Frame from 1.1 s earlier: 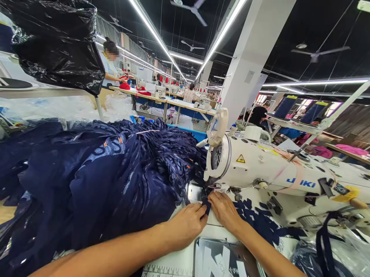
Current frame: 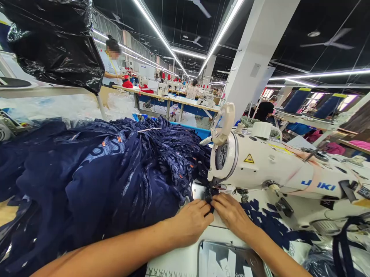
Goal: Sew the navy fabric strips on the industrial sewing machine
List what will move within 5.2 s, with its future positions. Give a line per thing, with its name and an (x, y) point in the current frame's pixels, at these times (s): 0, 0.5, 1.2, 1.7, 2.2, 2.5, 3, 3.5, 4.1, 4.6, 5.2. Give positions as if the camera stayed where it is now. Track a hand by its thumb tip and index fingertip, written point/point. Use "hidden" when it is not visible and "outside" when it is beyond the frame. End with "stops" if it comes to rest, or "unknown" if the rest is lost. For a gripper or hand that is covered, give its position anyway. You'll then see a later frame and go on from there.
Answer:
navy fabric strip: (209, 202) (211, 198) (209, 196) (210, 195) (210, 194) stops
left hand: (205, 222)/(208, 220) (207, 215)/(211, 210) (210, 210)/(211, 206) (202, 209)/(211, 209) (199, 204)/(208, 204) (198, 211)/(209, 203) (198, 202)/(207, 200) (199, 202)/(207, 197) (201, 192)/(203, 192) (197, 188)/(201, 184) (200, 186)/(203, 183)
right hand: (216, 205)/(210, 207) (222, 204)/(210, 197) (222, 203)/(210, 194) (220, 201)/(212, 196) (218, 204)/(210, 201) (219, 205)/(210, 202) (218, 206)/(210, 202) (216, 205)/(209, 198) (216, 180)/(209, 179) (217, 194)/(212, 194) (215, 195)/(211, 194)

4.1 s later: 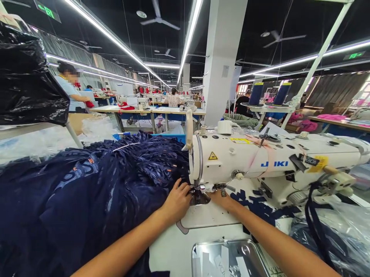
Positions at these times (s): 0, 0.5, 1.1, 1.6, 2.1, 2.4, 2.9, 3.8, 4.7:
navy fabric strip: hidden hidden hidden (167, 273) (167, 273) (169, 227) (179, 203) (194, 211) (202, 205)
left hand: (190, 198)/(192, 198) (186, 196)/(190, 191) (189, 193)/(192, 189) (190, 195)/(192, 192) (136, 210)/(146, 201) (158, 230)/(155, 234) (179, 212)/(175, 217) (192, 214)/(190, 225) (196, 234)/(201, 220)
right hand: (202, 184)/(196, 183) (206, 197)/(202, 198) (206, 197)/(202, 197) (207, 196)/(201, 195) (182, 222)/(175, 211) (170, 180)/(170, 175) (181, 198)/(177, 190) (216, 201)/(211, 199) (209, 202)/(206, 208)

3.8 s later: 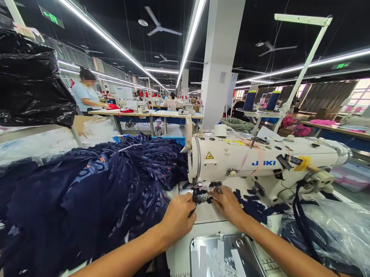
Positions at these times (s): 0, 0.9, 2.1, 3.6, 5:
navy fabric strip: (193, 209) (200, 205) (200, 204) (196, 197) (198, 196)
left hand: (190, 210)/(189, 221) (194, 229)/(199, 217) (194, 220)/(200, 215) (186, 206)/(192, 206) (189, 209)/(196, 204)
right hand: (213, 199)/(208, 198) (206, 200)/(204, 206) (206, 202)/(198, 201) (202, 204)/(196, 203) (202, 206)/(196, 202)

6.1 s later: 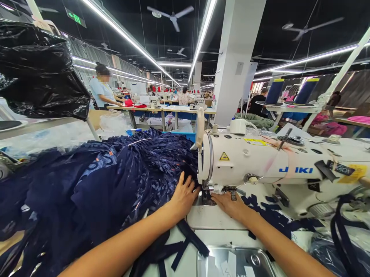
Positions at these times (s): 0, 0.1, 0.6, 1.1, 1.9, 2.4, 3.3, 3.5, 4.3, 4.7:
navy fabric strip: (193, 238) (193, 238) (193, 238) (193, 238) (200, 242) (202, 271) (203, 213) (203, 215) (202, 212) (203, 211)
small navy fabric tab: hidden hidden hidden hidden (237, 208) (222, 206) (214, 201) (212, 201) (208, 200) (208, 201)
left hand: (193, 196)/(198, 189) (194, 195)/(198, 190) (195, 194)/(200, 189) (196, 192)/(200, 187) (193, 225)/(191, 223) (198, 258)/(196, 256) (199, 237)/(209, 227) (199, 240)/(208, 230) (201, 232)/(206, 228) (200, 231)/(206, 225)

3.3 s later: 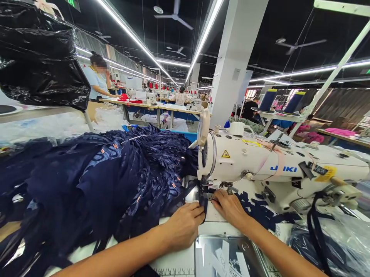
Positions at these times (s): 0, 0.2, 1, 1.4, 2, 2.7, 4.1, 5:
navy fabric strip: (203, 205) (203, 206) (203, 206) (203, 205) (204, 200) (204, 196) (202, 192) (201, 192)
left hand: (197, 228)/(206, 219) (197, 231)/(205, 222) (198, 224)/(203, 220) (198, 222)/(203, 218) (202, 217)/(205, 208) (203, 208)/(205, 202) (194, 211)/(201, 202) (188, 196)/(200, 195)
right hand: (215, 199)/(214, 201) (214, 198)/(213, 202) (208, 198)/(208, 203) (211, 204)/(203, 205) (215, 199)/(204, 196) (216, 195)/(205, 191) (210, 203)/(203, 201) (209, 197)/(203, 193)

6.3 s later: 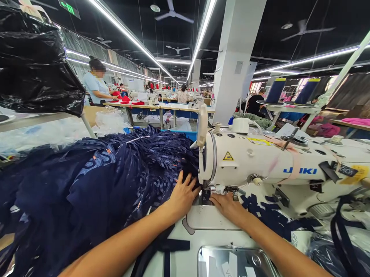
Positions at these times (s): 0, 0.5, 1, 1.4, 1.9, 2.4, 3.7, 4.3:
navy fabric strip: (205, 196) (207, 198) (205, 198) (197, 191) (197, 191) (197, 191) hidden hidden
navy fabric strip: (173, 245) (173, 245) (173, 245) (173, 245) hidden hidden (208, 208) (207, 204)
left hand: (193, 195)/(199, 190) (196, 192)/(201, 186) (190, 202)/(195, 198) (144, 255)/(153, 249) unknown
right hand: (211, 198)/(208, 197) (212, 199)/(208, 197) (214, 198)/(209, 194) (202, 225)/(198, 229) (251, 215)/(249, 222) (233, 206)/(230, 209) (216, 206)/(215, 210) (210, 204)/(212, 209)

